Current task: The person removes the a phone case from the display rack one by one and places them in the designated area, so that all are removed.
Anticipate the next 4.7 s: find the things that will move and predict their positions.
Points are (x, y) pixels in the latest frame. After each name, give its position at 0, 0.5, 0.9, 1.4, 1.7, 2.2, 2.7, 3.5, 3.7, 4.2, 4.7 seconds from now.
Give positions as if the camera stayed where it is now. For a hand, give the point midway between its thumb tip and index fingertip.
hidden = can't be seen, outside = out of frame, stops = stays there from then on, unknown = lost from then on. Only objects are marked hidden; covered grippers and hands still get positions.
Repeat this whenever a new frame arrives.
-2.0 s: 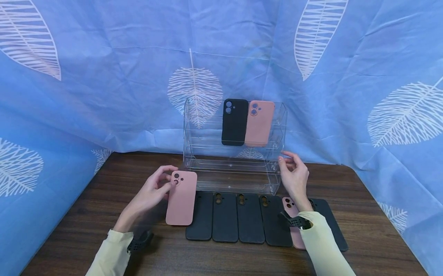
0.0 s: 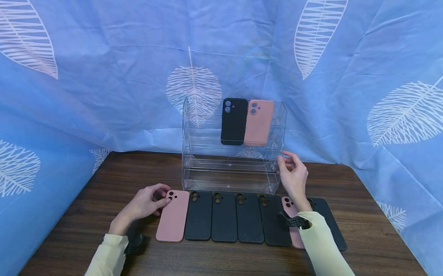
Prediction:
left hand: (175, 197) (174, 191) (174, 177) (184, 162) (192, 153) (204, 141) (214, 129) (223, 114) (224, 111) (229, 107) (230, 107)

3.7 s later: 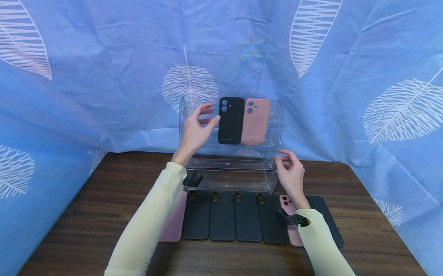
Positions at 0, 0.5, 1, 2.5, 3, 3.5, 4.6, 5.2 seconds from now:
black phone case: (231, 120) (231, 120) (231, 121) (226, 117) (221, 121) (220, 141) (205, 172) (190, 182)
left hand: (221, 110) (225, 106) (226, 107) (224, 97) (217, 96) (215, 119) (203, 149) (189, 159)

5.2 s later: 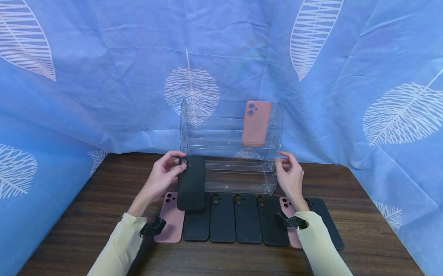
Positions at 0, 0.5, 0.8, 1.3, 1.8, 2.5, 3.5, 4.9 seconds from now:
black phone case: (191, 183) (177, 191) (169, 194) (153, 199) (145, 207) (146, 212) (147, 214) (150, 211)
left hand: (190, 160) (178, 167) (170, 170) (155, 175) (151, 181) (153, 191) (154, 187) (192, 159)

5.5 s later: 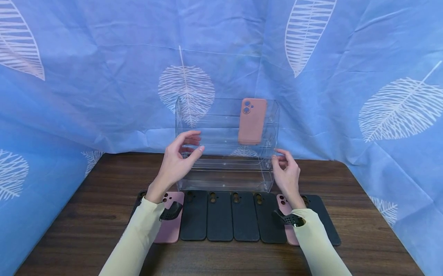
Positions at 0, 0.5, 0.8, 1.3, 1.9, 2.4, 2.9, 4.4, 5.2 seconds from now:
pink phone case: (252, 121) (252, 121) (252, 121) (252, 121) (253, 122) (255, 122) (256, 124) (245, 123) (232, 147)
left hand: (207, 141) (226, 131) (231, 123) (240, 113) (249, 104) (253, 105) (255, 110) (237, 110) (225, 132)

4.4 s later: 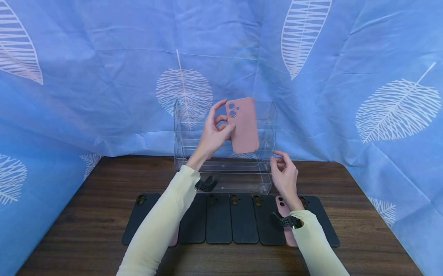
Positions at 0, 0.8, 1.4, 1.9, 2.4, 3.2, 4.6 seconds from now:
pink phone case: (243, 125) (230, 149) (213, 163) (197, 170) (181, 178) (157, 188) (111, 215)
left hand: (235, 112) (223, 134) (206, 147) (191, 155) (175, 162) (153, 171) (112, 194)

